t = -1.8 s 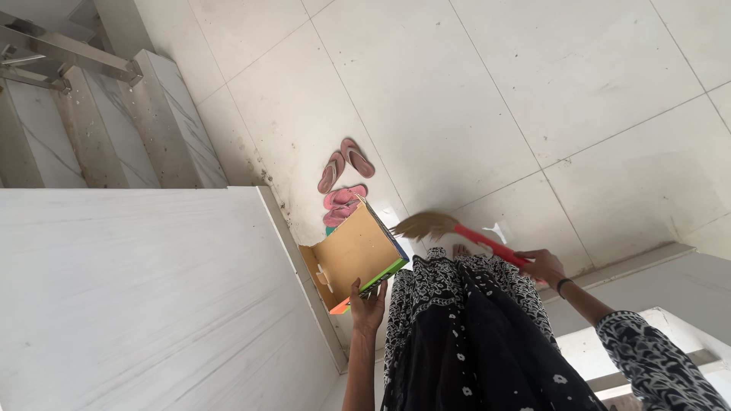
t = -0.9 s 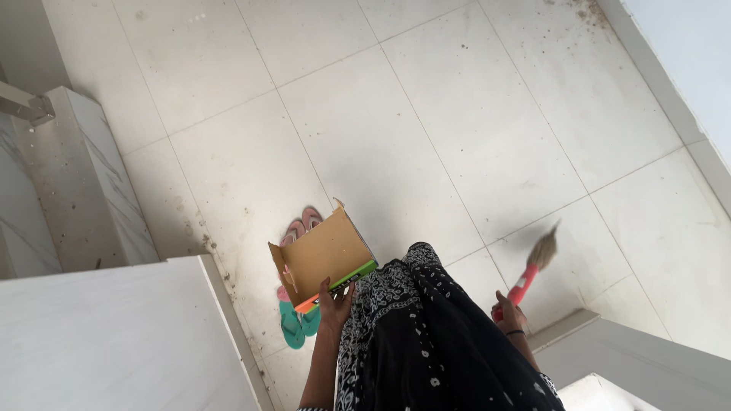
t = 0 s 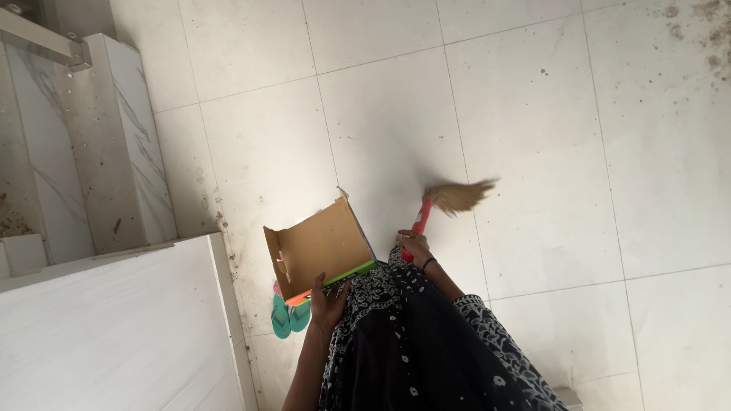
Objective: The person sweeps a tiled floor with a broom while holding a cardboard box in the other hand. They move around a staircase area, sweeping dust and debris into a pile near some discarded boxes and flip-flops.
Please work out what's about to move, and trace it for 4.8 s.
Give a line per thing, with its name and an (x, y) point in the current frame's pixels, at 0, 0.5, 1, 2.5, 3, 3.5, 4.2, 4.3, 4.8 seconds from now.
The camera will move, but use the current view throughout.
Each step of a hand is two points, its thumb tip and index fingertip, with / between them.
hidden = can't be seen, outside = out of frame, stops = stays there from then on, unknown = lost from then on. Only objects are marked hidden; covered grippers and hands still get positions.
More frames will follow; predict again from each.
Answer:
grass broom with red handle: (426, 208) (438, 117) (355, 145) outside (375, 80) (256, 84) (197, 168) (200, 147) (216, 125)
open cardboard box with green and orange edge: (320, 248) (313, 200) (271, 158) (306, 95) (310, 112) (277, 181) (230, 280) (225, 275) (226, 245)
left hand: (320, 272)/(327, 270) (311, 220)/(319, 220) (271, 176)/(282, 177) (318, 110)/(327, 115) (323, 125)/(332, 125) (290, 188)/(302, 182) (245, 281)/(254, 274) (241, 277)/(250, 270) (240, 248)/(251, 240)
right hand: (396, 237)/(395, 224) (425, 195)/(448, 178) (349, 174)/(360, 167) (456, 29)/(462, 3) (394, 75)/(380, 68) (333, 102)/(324, 85) (243, 169)/(242, 160) (244, 151)/(247, 142) (281, 153)/(268, 137)

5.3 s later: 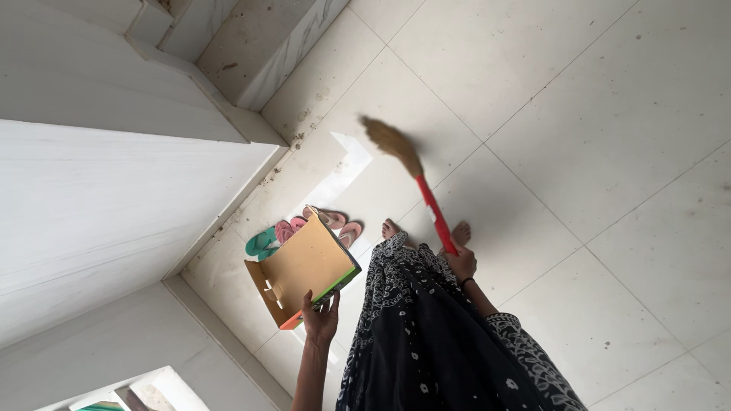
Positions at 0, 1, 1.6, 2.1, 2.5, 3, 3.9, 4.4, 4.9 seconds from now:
grass broom with red handle: (423, 185) (525, 190) (350, 194) (343, 148) (508, 62) (427, 15) outside outside outside
open cardboard box with green and orange edge: (303, 269) (333, 246) (296, 223) (279, 185) (303, 124) (310, 68) outside outside outside
left hand: (310, 291)/(320, 288) (338, 272)/(348, 269) (298, 242)/(310, 239) (279, 201)/(297, 201) (300, 141)/(317, 143) (309, 84)/(326, 85) outside outside outside
right hand: (436, 247)/(449, 231) (517, 268)/(537, 253) (405, 251)/(404, 234) (379, 181)/(384, 166) (492, 120)/(508, 119) (452, 115)/(462, 95) (487, 38)/(512, 31) (413, 46)/(428, 44) outside

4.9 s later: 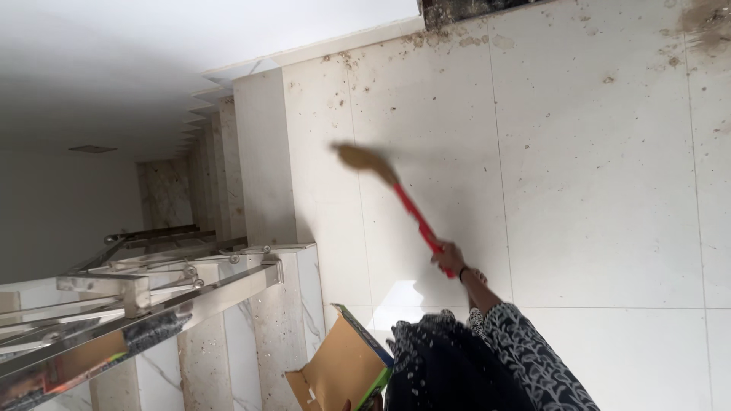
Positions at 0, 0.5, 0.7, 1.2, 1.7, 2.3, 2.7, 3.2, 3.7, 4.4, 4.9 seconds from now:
grass broom with red handle: (401, 193) (676, 165) (610, 187) (486, 308) (724, 226) (708, 284) outside outside outside (723, 282) (642, 169)
open cardboard box with green and orange edge: (340, 365) (364, 335) (371, 336) (372, 363) (434, 360) (524, 324) (542, 326) (564, 322) (699, 258) outside outside
left hand: (343, 369)/(356, 362) (370, 352)/(381, 346) (374, 354)/(384, 348) (372, 387)/(383, 380) (435, 389)/(443, 381) (529, 363)/(532, 356) (543, 356)/(549, 350) (565, 347)/(574, 341) (689, 315)/(682, 314) outside/(730, 251) (678, 256)/(616, 204)
right hand: (430, 260)/(430, 236) (597, 232)/(633, 207) (572, 305)/(590, 271) (516, 377)/(507, 343) (653, 331)/(672, 298) (728, 384)/(726, 353) outside outside outside outside outside

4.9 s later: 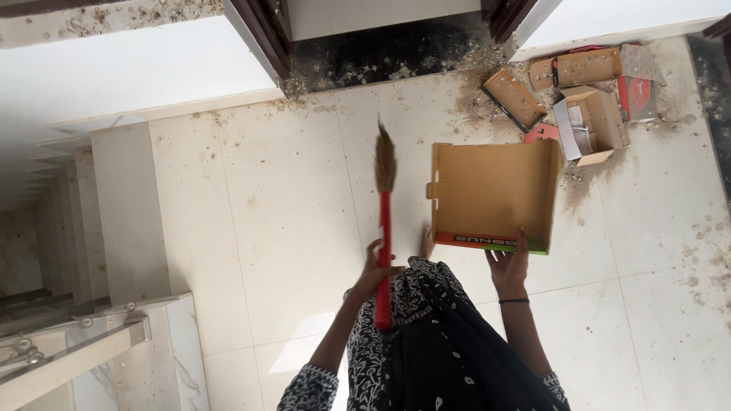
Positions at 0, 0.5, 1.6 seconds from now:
grass broom with red handle: (385, 217) (322, 251) (303, 220)
open cardboard box with green and orange edge: (493, 196) (529, 177) (483, 133)
left hand: (402, 270)/(378, 240) (359, 277)/(334, 271) (352, 256)/(321, 248)
right hand: (520, 231)/(511, 229) (556, 203)/(549, 206) (519, 155)/(513, 154)

